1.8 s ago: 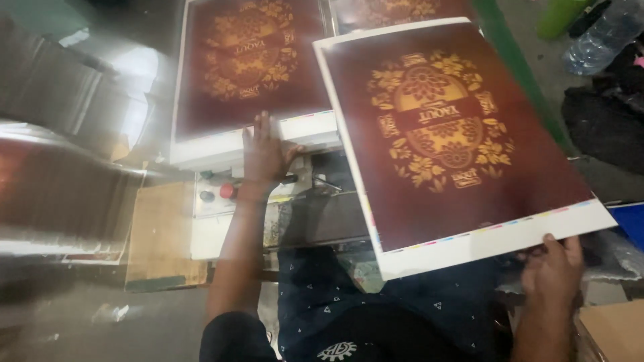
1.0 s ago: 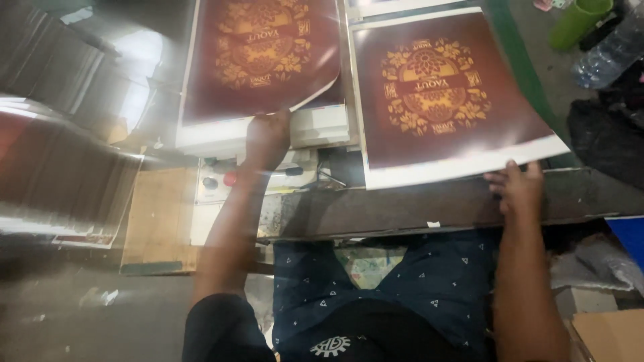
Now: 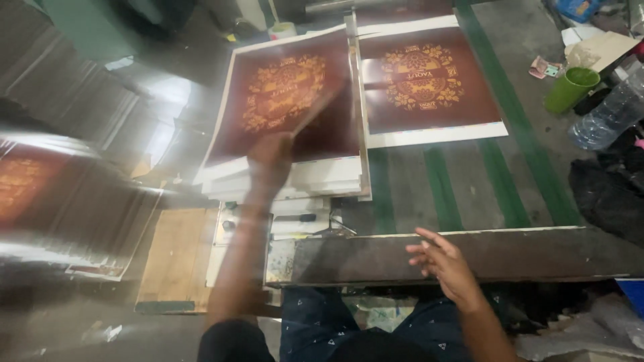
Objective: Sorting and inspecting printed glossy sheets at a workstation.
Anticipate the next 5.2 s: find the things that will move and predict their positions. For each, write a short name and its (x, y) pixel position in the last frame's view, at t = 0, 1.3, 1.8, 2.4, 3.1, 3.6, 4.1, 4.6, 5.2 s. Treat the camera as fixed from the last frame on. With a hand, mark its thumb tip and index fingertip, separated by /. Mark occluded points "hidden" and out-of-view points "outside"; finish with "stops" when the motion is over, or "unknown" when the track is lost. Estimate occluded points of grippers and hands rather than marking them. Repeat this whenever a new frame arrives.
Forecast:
maroon and gold printed sheet: (285, 93) (438, 122) (408, 55) (408, 55) (408, 55) hidden hidden hidden hidden
maroon and gold printed sheet: hidden (296, 93) (306, 101) (406, 122) (435, 147) (430, 95) (430, 95) (430, 95) hidden
maroon and gold printed sheet: hidden hidden hidden (282, 96) (286, 98) (307, 109) (369, 148) (456, 176) (457, 153)
maroon and gold printed sheet: hidden hidden hidden hidden hidden hidden (260, 110) (260, 110) (316, 116)
left hand: (292, 144)/(293, 143) (324, 179)/(317, 169) (343, 180)/(343, 176) (344, 185)/(331, 164) (327, 176)/(319, 170) (358, 182)/(353, 185) (390, 218)/(386, 214) (324, 187)/(316, 167) (334, 189)/(331, 186)
right hand: (425, 243)/(417, 230) (501, 198)/(499, 192) (438, 207)/(435, 197) (507, 237)/(512, 223) (522, 237)/(525, 228) (468, 231)/(468, 219) (446, 246)/(447, 236) (540, 281)/(545, 271) (505, 237)/(508, 229)

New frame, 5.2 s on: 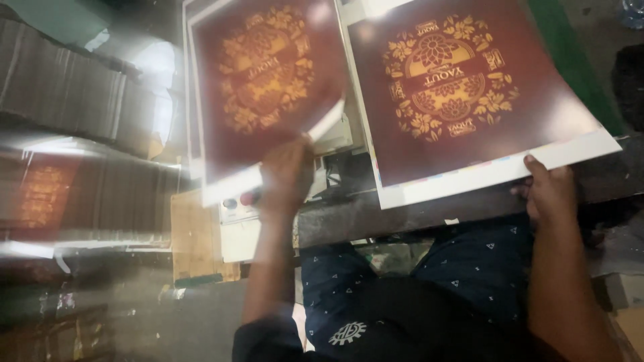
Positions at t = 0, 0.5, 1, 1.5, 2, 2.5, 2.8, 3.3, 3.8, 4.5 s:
maroon and gold printed sheet: (450, 80) (491, 12) (491, 12) (491, 12) hidden hidden hidden hidden hidden hidden
maroon and gold printed sheet: (265, 72) (332, 105) (417, 95) (471, 120) (456, 93) (442, 36) (442, 36) (442, 36) (442, 36) hidden
maroon and gold printed sheet: hidden (247, 39) (247, 39) (252, 49) (266, 79) (305, 102) (335, 108) (450, 111) (470, 124) (416, 17)
maroon and gold printed sheet: hidden hidden hidden hidden hidden (226, 30) (226, 30) (226, 30) (246, 53) (283, 109)
left hand: (313, 151)/(309, 149) (434, 210)/(421, 200) (323, 151)/(314, 143) (297, 135)/(290, 130) (322, 163)/(321, 156) (402, 200)/(388, 196) (421, 212)/(412, 194) (309, 150)/(292, 121) (279, 126)/(278, 133) (386, 193)/(372, 193)
right hand: (527, 160)/(531, 150) (445, 205)/(433, 202) (540, 188)/(545, 175) (595, 216)/(599, 208) (564, 180)/(569, 168) (480, 192)/(477, 174) (463, 190)/(454, 184) (588, 212)/(592, 199) (603, 223)/(609, 215) (529, 190)/(537, 173)

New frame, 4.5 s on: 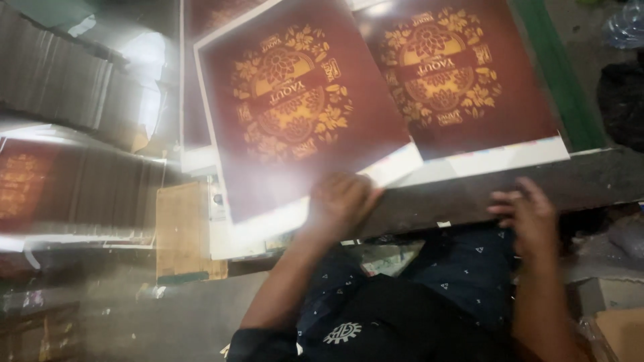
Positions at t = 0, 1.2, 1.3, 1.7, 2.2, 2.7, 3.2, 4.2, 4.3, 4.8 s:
maroon and gold printed sheet: (290, 96) (467, 128) (466, 128) (453, 117) (436, 78) (436, 78) (436, 78) hidden hidden hidden
maroon and gold printed sheet: (206, 22) (251, 51) (252, 52) (265, 77) (292, 108) (406, 115) (494, 117) (450, 83) stops
maroon and gold printed sheet: hidden hidden hidden hidden hidden (300, 45) (300, 45) (283, 96) (290, 105) (347, 120)
left hand: (379, 189)/(366, 189) (298, 144)/(282, 123) (290, 132)/(283, 128) (305, 154)/(304, 153) (381, 201)/(366, 200) (398, 182)/(393, 176) (349, 142)/(334, 119) (348, 176)/(341, 176) (368, 189)/(357, 189) (401, 203)/(396, 190)
right hand: (512, 194)/(520, 179) (588, 235)/(590, 228) (586, 235)/(587, 228) (566, 215)/(571, 201) (509, 206)/(511, 191) (510, 231)/(507, 221) outside (555, 187)/(559, 175) (543, 195)/(553, 182) (475, 208)/(467, 201)

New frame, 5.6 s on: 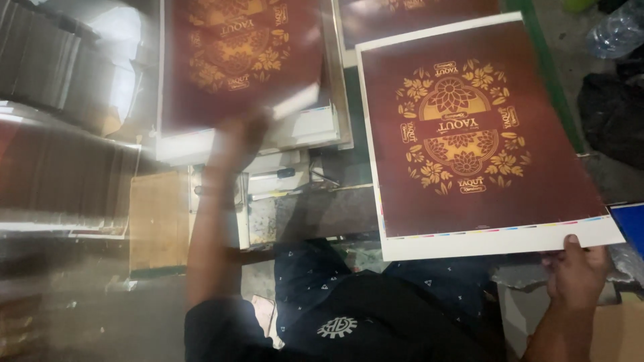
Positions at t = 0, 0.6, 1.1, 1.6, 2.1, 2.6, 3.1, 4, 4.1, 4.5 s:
maroon and gold printed sheet: (461, 127) (439, 96) (460, 35) (460, 35) (460, 35) hidden hidden hidden hidden hidden
maroon and gold printed sheet: (240, 32) (255, 67) (317, 100) (381, 105) (463, 122) (445, 115) (434, 69) stops
maroon and gold printed sheet: hidden hidden (189, 38) (189, 38) (242, 30) (254, 51) (272, 80) (500, 127) (520, 134) (478, 137)
maroon and gold printed sheet: hidden hidden hidden hidden hidden hidden hidden (330, 36) (330, 36) (254, 32)
left hand: (275, 125)/(271, 121) (303, 152)/(302, 147) (403, 207)/(390, 203) (315, 139)/(314, 134) (291, 137)/(277, 109) (286, 135)/(284, 136) (333, 179)/(325, 174) (366, 135)/(358, 109) (362, 143)/(354, 110) (277, 109)/(276, 107)
right hand: (570, 236)/(571, 229) (538, 188)/(540, 177) (438, 214)/(431, 194) (504, 201)/(502, 193) (568, 230)/(568, 223) (535, 220)/(536, 210) (511, 190)/(522, 177) (631, 275)/(639, 262) outside (568, 248)/(573, 238)

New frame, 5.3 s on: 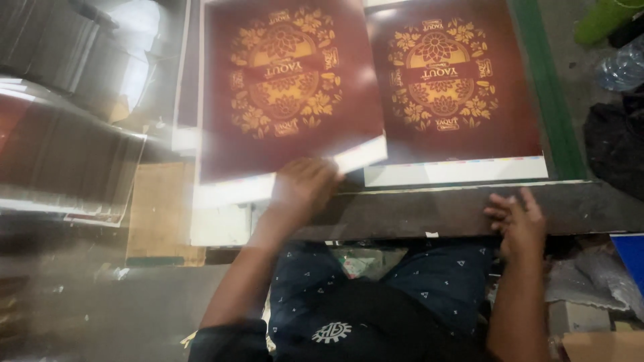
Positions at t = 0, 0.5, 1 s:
maroon and gold printed sheet: (286, 73) (337, 95) (509, 142)
left hand: (338, 176)/(332, 172) (403, 216)/(399, 200) (359, 145)/(348, 120)
right hand: (507, 198)/(514, 186) (438, 208)/(430, 204) (633, 282)/(641, 268)

